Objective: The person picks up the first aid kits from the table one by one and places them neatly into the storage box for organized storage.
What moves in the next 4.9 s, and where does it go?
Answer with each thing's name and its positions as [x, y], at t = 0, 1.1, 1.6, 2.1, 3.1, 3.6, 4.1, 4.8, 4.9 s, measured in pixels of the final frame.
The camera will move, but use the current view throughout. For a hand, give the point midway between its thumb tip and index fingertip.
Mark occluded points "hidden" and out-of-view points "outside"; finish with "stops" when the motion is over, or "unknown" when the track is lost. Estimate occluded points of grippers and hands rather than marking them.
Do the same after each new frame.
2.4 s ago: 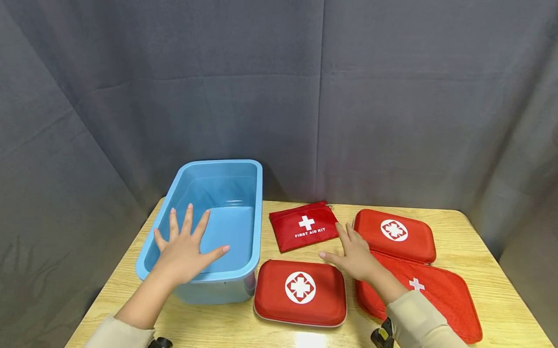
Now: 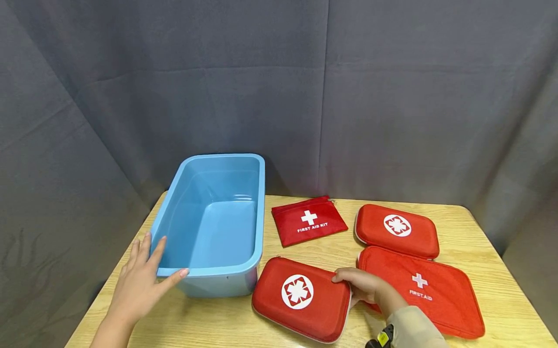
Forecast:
red hard-shell first aid case with round white emblem: [301, 298] [312, 256] [309, 232] [302, 214] [258, 203] [241, 196] [230, 194] [212, 199] [210, 202]
right hand: [329, 276] [339, 257] [337, 243] [331, 229] [289, 218] [270, 211] [256, 206] [234, 209] [231, 210]

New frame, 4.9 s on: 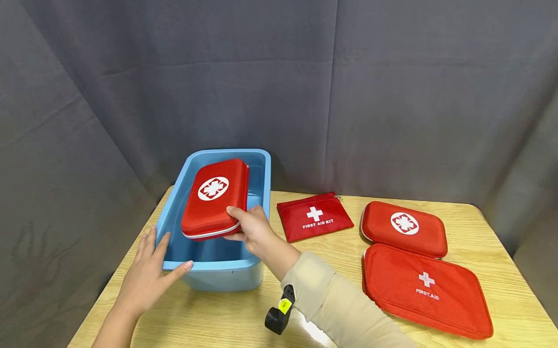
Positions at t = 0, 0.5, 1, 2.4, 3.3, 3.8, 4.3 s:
red hard-shell first aid case with round white emblem: [215, 197] [214, 204] [219, 214] [219, 231] [232, 238] stops
right hand: [237, 206] [233, 210] [237, 214] [235, 228] [230, 207] [240, 201] [263, 195]

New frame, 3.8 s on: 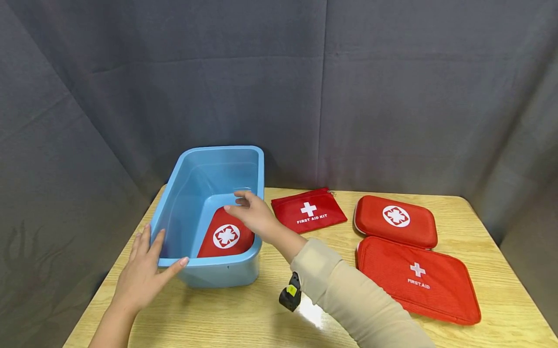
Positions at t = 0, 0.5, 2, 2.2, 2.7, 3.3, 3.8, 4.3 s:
right hand: [234, 199] [257, 192] [330, 219] [340, 223] [359, 233] [380, 246] [403, 257] [419, 264]

